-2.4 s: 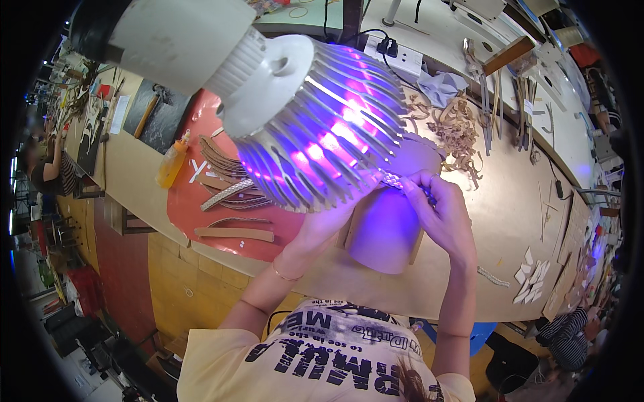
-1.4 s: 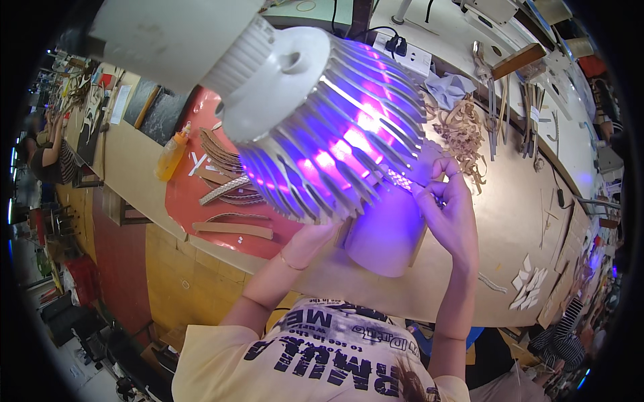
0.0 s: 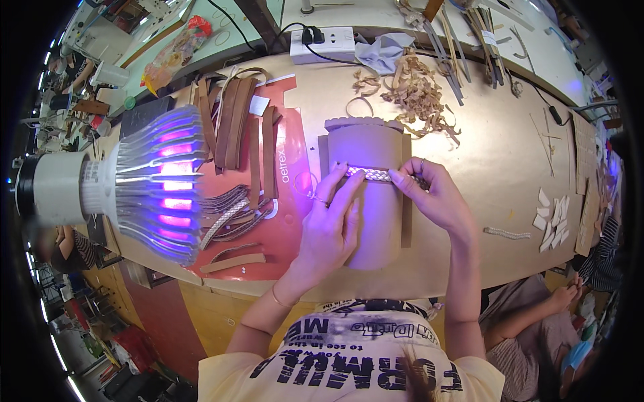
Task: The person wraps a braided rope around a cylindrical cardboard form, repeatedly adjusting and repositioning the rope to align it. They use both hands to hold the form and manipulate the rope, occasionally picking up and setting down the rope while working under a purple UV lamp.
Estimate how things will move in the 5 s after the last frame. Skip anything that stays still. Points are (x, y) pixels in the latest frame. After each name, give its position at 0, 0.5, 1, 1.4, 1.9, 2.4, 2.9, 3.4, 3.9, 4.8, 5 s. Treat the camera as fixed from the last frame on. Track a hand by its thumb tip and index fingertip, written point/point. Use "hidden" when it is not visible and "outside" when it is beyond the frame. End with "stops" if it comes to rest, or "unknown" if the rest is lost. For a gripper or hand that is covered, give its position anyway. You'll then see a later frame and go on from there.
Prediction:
brown leather strap with braided trim: (376, 175) (354, 178) (375, 178) (375, 181) (375, 185) (365, 187) (366, 189) (363, 188) (369, 180) (253, 248) (237, 239)
left hand: (354, 203)/(358, 172) (356, 221)/(349, 181) (364, 219)/(357, 178) (358, 220)/(359, 179) (356, 221)/(361, 184) (368, 235)/(364, 190) (367, 233)/(365, 189) (362, 228)/(365, 188) (355, 192)/(351, 163) (249, 257)/(246, 250) (242, 247)/(233, 237)
right hand: (391, 174)/(397, 184) (362, 177)/(382, 179) (390, 174)/(409, 181) (389, 179)/(401, 189) (393, 181)/(399, 195) (389, 185)/(401, 197) (394, 187)/(397, 200) (388, 187)/(413, 205) (452, 179)/(456, 201) unknown

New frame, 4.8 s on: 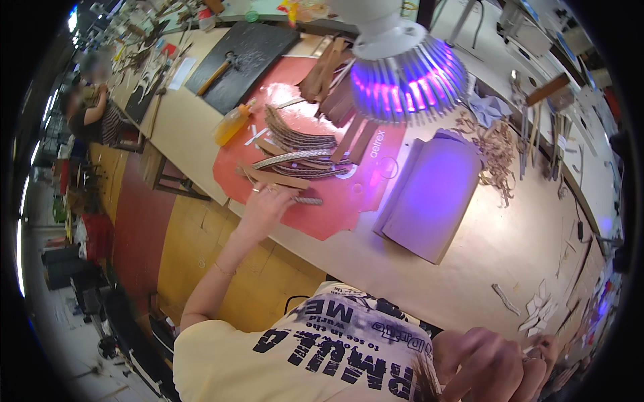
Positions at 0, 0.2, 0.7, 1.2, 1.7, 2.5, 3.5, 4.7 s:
brown leather strap with braided trim: (299, 199) (291, 182) (286, 185) (281, 189) stops
metallic braided rope strip: (505, 298) (505, 298) (505, 298) (521, 258) (489, 159) (456, 164) (445, 172) (459, 174)
left hand: (290, 204)/(292, 196) (291, 191)/(290, 177) (339, 183)/(342, 181) (409, 219)/(421, 195) (432, 160)/(443, 146) (393, 161)/(395, 146) (394, 164)/(395, 135) (417, 222)/(420, 177)
right hand: outside outside (500, 309)/(508, 305) (526, 259)/(529, 258) (528, 167)/(529, 160) (506, 174)/(517, 175) (500, 174)/(501, 181) (477, 152)/(466, 118)

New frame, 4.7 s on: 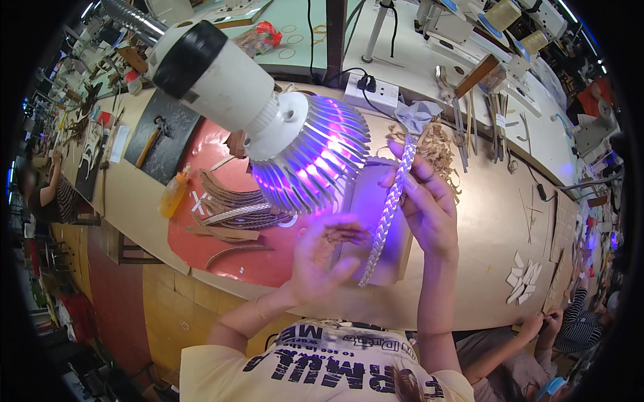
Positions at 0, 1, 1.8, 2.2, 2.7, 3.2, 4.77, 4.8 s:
metallic braided rope strip: (391, 206) (396, 249) (393, 264) (337, 294) (373, 263) (345, 282) (397, 235) (400, 236)
left hand: (362, 261)/(355, 217) (382, 209)/(386, 201) (401, 236)/(410, 228) (397, 248)/(403, 243) (391, 221)/(392, 219) (397, 238)/(401, 231) (400, 175)/(400, 182) (406, 181)/(405, 187)
right hand: (406, 179)/(390, 144) (388, 241)/(393, 209) (417, 234)/(426, 231) (412, 246)/(422, 242) (410, 233)/(420, 227) (409, 235)/(416, 234) (411, 295)/(432, 266) (407, 292)/(434, 258)

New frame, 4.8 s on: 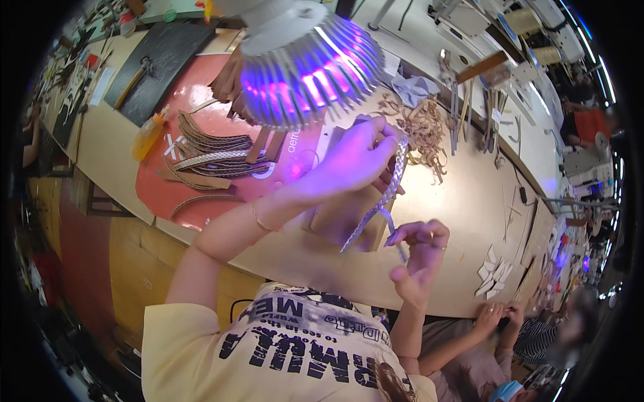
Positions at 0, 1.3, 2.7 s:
metallic braided rope strip: (383, 197) (430, 268) (425, 257)
left hand: (398, 140)/(395, 147) (391, 253)/(420, 229) (421, 251)/(421, 226)
right hand: (387, 257)/(418, 226) (417, 267)/(430, 265) (432, 288)/(431, 299)

